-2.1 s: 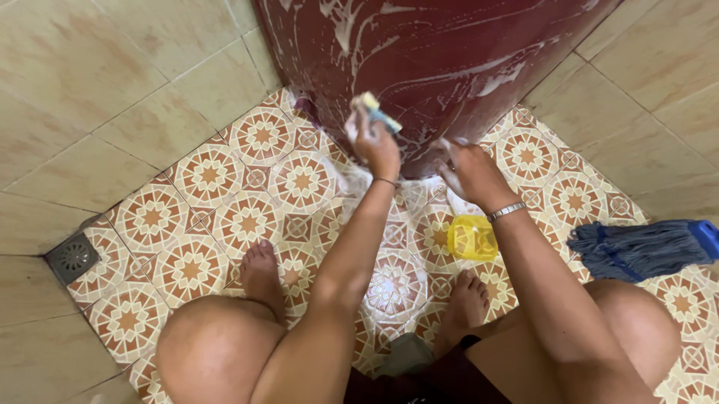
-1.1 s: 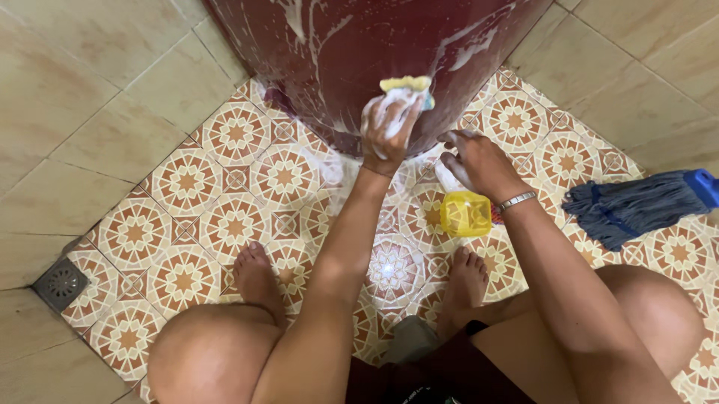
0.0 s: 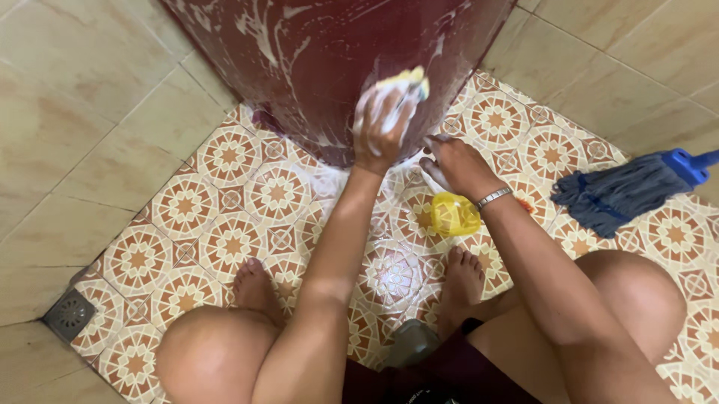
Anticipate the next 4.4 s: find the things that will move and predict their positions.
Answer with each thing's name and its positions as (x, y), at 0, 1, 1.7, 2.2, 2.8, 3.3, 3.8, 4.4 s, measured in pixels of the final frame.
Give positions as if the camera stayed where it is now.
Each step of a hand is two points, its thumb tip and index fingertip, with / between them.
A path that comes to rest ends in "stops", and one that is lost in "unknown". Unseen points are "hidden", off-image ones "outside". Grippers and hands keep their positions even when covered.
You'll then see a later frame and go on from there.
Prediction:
yellow and green sponge: (403, 88) (334, 157) (331, 117) (328, 56) (328, 148) (377, 151) (395, 106) (396, 96)
left hand: (402, 111)/(410, 99) (344, 153)/(333, 151) (288, 128)/(283, 129) (354, 77)/(302, 47) (336, 138)/(328, 141) (347, 150)/(377, 139) (361, 124)/(373, 110) (296, 126)/(327, 96)
right hand: (423, 163)/(427, 143) (415, 169)/(414, 153) (400, 174)/(398, 160) (397, 173)/(394, 160) (400, 176)/(395, 163) (397, 180)/(393, 165) (419, 165)/(420, 154) (384, 106)/(410, 76)

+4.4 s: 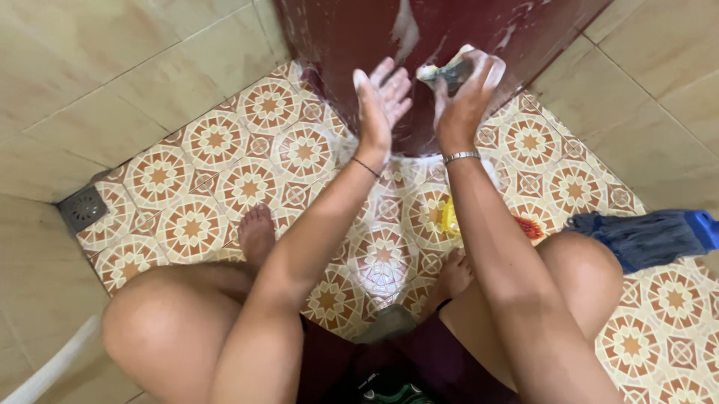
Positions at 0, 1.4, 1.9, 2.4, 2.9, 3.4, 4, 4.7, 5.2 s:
yellow and green sponge: (452, 72) hidden outside outside outside outside outside outside (526, 57)
left hand: (354, 76)/(388, 61) outside (450, 35)/outside outside outside outside outside outside outside
right hand: (438, 80)/(470, 55) (394, 37)/(404, 16) (477, 47)/(487, 29) (524, 7)/outside outside outside outside outside outside

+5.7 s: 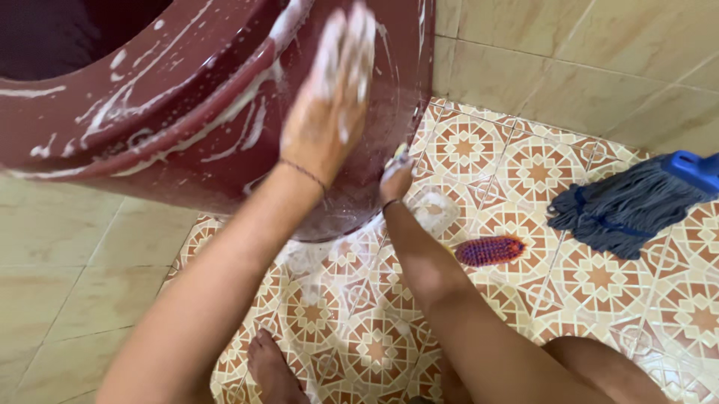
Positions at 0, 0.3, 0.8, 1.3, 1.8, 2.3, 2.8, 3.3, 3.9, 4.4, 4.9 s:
yellow and green sponge: (400, 156) (404, 99) (205, 130) (292, 116) (228, 180) (266, 173) (336, 137) (205, 207) (158, 194) (159, 199) (145, 199)
left hand: (359, 94)/(368, 37) (333, 215)/(352, 183) (206, 246)/(205, 227) (193, 263)/(174, 241) (223, 261)/(153, 242) (217, 258)/(152, 235) (216, 252)/(164, 231) (227, 233)/(183, 218) (224, 208)/(162, 202) (225, 218)/(159, 206) (209, 225)/(142, 210)
right hand: (401, 157)/(403, 152) (401, 115)/(404, 97) (237, 148)/(222, 127) (307, 108)/(301, 94) (254, 195)/(222, 171) (258, 173)/(245, 164) (303, 138)/(323, 122) (273, 217)/(218, 195) (256, 210)/(224, 176) (254, 215)/(233, 202) (252, 211)/(230, 201)

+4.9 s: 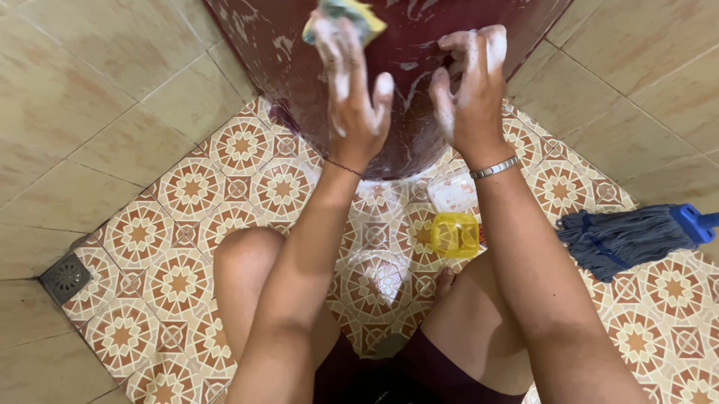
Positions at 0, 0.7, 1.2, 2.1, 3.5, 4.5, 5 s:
yellow and green sponge: (346, 22) (337, 41) (372, 43) (337, 83) (371, 58) (397, 45) (491, 30)
left hand: (379, 76)/(332, 33) (381, 87)/(336, 49) (399, 94)/(363, 53) (384, 103)/(338, 78) (399, 106)/(361, 66) (415, 104)/(391, 58) (402, 87)/(409, 46)
right hand: (444, 71)/(449, 47) (447, 72)/(452, 48) (445, 74)/(451, 51) (438, 79)/(441, 61) (437, 92)/(439, 73) (431, 84)/(445, 59) (474, 44)/(525, 12)

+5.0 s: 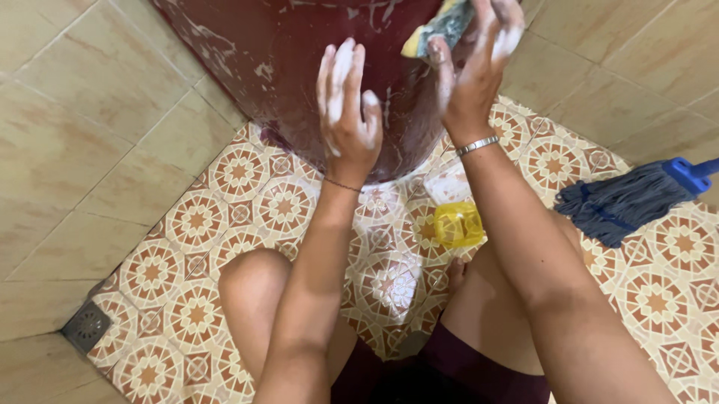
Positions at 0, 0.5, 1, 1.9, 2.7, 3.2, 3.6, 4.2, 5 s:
yellow and green sponge: (442, 29) (457, 29) (460, 31) (443, 37) (401, 84) (416, 48) (461, 40) (356, 54) (287, 76)
left hand: (365, 96)/(364, 56) (359, 98)/(370, 46) (361, 100)/(374, 49) (361, 101)/(372, 50) (358, 99)/(370, 49) (361, 96)/(374, 49) (364, 101)/(378, 52) (369, 100)/(371, 60) (289, 79)/(256, 70)
right hand: (428, 44)/(470, 7) (448, 29)/(492, 3) (435, 45)/(484, 13) (435, 53)/(461, 27) (409, 91)/(422, 75) (422, 57)/(440, 38) (473, 31)/(477, 34) (410, 74)/(392, 49) (425, 75)/(416, 50)

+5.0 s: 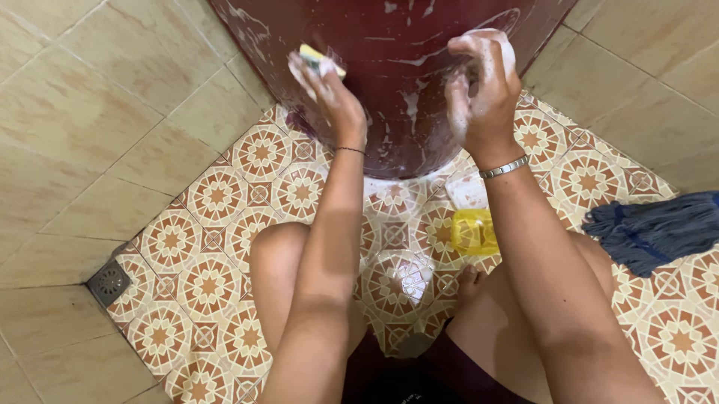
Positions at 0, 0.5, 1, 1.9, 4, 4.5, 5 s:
yellow and green sponge: (321, 63) (401, 28) (307, 87) (320, 30) hidden hidden hidden
left hand: (323, 66)/(292, 55) (376, 44)/(363, 15) (314, 81)/(294, 83) (337, 46)/(290, 17) unknown
right hand: (465, 73)/(458, 45) (466, 75)/(457, 52) (459, 78)/(454, 55) (456, 81)/(455, 60) (475, 13)/outside outside outside

